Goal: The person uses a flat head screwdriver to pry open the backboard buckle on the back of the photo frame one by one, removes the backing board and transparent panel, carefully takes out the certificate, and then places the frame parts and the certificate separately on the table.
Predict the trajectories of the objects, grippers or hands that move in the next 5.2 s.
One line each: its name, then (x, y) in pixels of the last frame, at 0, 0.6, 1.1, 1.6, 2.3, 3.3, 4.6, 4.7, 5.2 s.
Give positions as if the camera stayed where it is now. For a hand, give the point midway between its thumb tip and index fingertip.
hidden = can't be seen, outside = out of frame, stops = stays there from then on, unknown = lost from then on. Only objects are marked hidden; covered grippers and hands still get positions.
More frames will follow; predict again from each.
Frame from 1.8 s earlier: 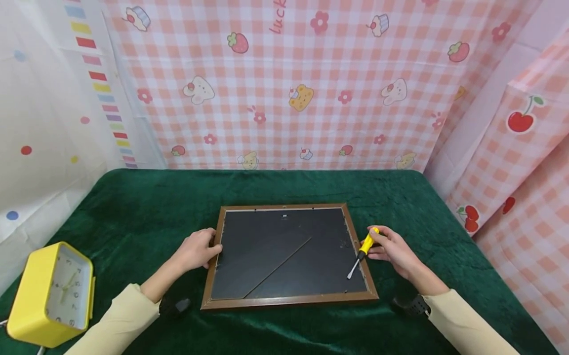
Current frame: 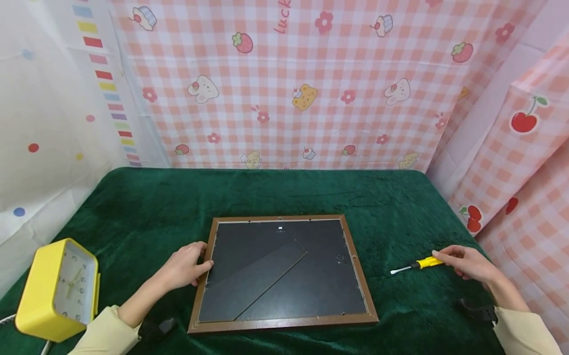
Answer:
left hand: (214, 254) (214, 255) (214, 256) (214, 257) (214, 255) (213, 256) (219, 221) stops
right hand: (429, 251) (387, 232) (292, 260) (278, 261) (279, 261) (278, 262) (278, 263) (278, 263) (278, 257)

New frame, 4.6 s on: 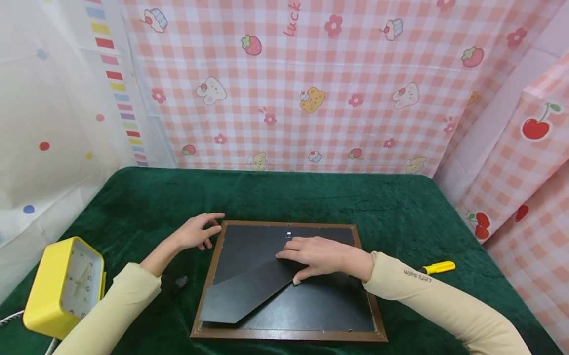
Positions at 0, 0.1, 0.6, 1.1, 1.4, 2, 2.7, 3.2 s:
black backing board with stand: (290, 276) (289, 276) (289, 268) (304, 258) (314, 269) (316, 274) (314, 275) (333, 265)
right hand: (283, 266) (283, 266) (283, 259) (294, 244) (304, 252) (319, 243) (371, 235) (392, 231)

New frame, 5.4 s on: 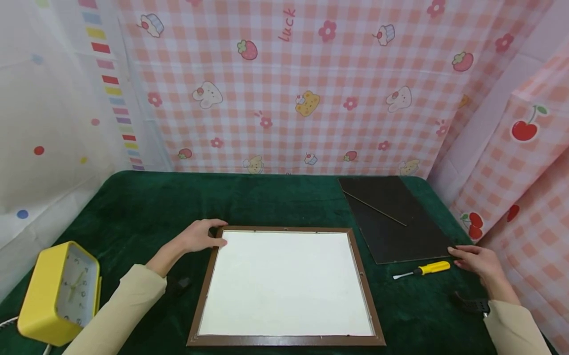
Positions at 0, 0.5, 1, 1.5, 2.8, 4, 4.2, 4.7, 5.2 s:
pink-bordered paper certificate: (286, 282) (286, 282) (286, 282) (286, 282) (286, 282) (286, 282) (286, 282) (285, 259) (285, 257)
right hand: (443, 246) (414, 225) (311, 256) (245, 304) (211, 326) (220, 320) (221, 321) (218, 320) (222, 316)

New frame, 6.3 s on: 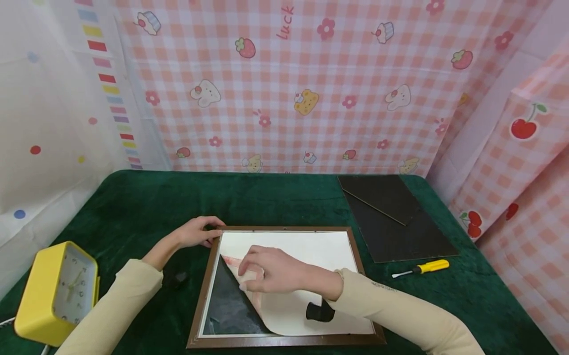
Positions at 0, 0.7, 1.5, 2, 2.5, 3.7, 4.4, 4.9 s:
pink-bordered paper certificate: (295, 286) (312, 266) (386, 252) (384, 279) (368, 232) (284, 192) (284, 200) (285, 200)
right hand: (243, 276) (318, 235) (421, 236) (438, 249) (426, 230) (331, 198) (333, 202) (335, 207)

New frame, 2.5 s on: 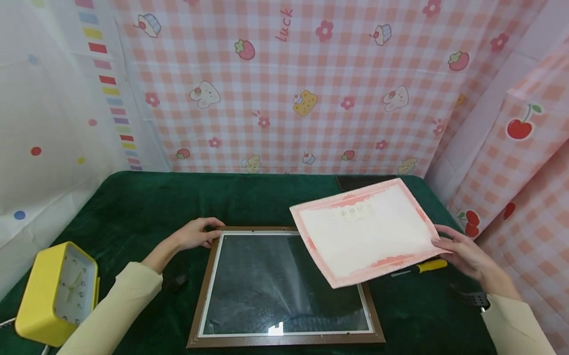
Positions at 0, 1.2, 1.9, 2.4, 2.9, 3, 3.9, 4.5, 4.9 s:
pink-bordered paper certificate: (366, 232) (284, 193) (285, 200) stops
right hand: (424, 230) (330, 198) (332, 202) (334, 207) (335, 206) (334, 204) (247, 332) (250, 338) (250, 337)

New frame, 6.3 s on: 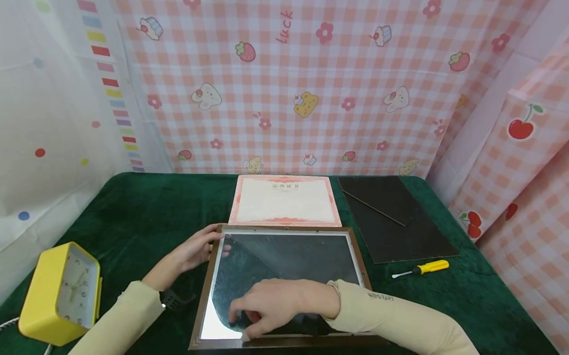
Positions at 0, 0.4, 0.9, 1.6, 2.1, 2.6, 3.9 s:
transparent plastic panel: (286, 276) (287, 274) (288, 269) (323, 263) (387, 239) (421, 247) (386, 206)
left hand: (227, 227) (228, 226) (227, 229) (227, 231) (227, 231) (226, 231) (218, 263)
right hand: (238, 323) (207, 308) (211, 295) (276, 233) (387, 184) (485, 187) (418, 201)

